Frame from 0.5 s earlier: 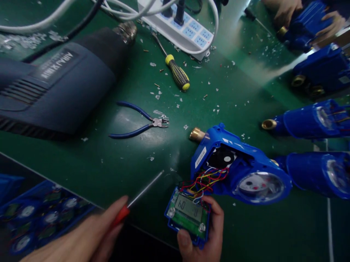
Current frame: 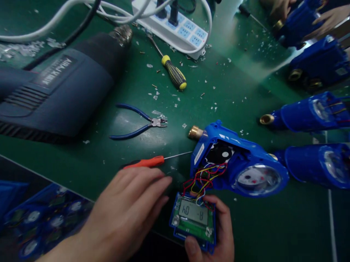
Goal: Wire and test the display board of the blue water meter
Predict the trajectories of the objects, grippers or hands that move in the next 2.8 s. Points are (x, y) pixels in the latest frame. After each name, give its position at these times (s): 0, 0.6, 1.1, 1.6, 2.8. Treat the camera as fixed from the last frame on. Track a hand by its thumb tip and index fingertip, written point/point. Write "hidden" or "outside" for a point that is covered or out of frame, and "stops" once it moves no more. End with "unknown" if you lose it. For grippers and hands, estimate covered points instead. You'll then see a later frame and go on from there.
LCD display board in blue casing: (194, 220) (203, 227) (207, 223) (208, 223) (216, 231)
left hand: (160, 192)/(169, 177) (180, 203)/(179, 211) (182, 207)/(184, 214) (180, 208)/(182, 215) (193, 204)/(182, 214)
right hand: (190, 235)/(204, 200) (193, 239)/(209, 202) (203, 233)/(210, 197) (203, 233)/(211, 196) (228, 237)/(212, 197)

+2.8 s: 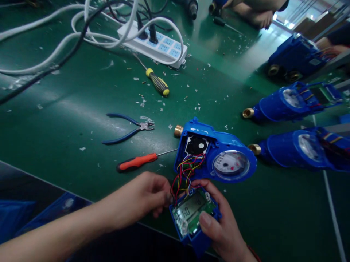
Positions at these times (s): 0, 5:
LCD display board in blue casing: (194, 213) (183, 205)
right hand: (201, 215)/(194, 186) (169, 215)/(192, 191)

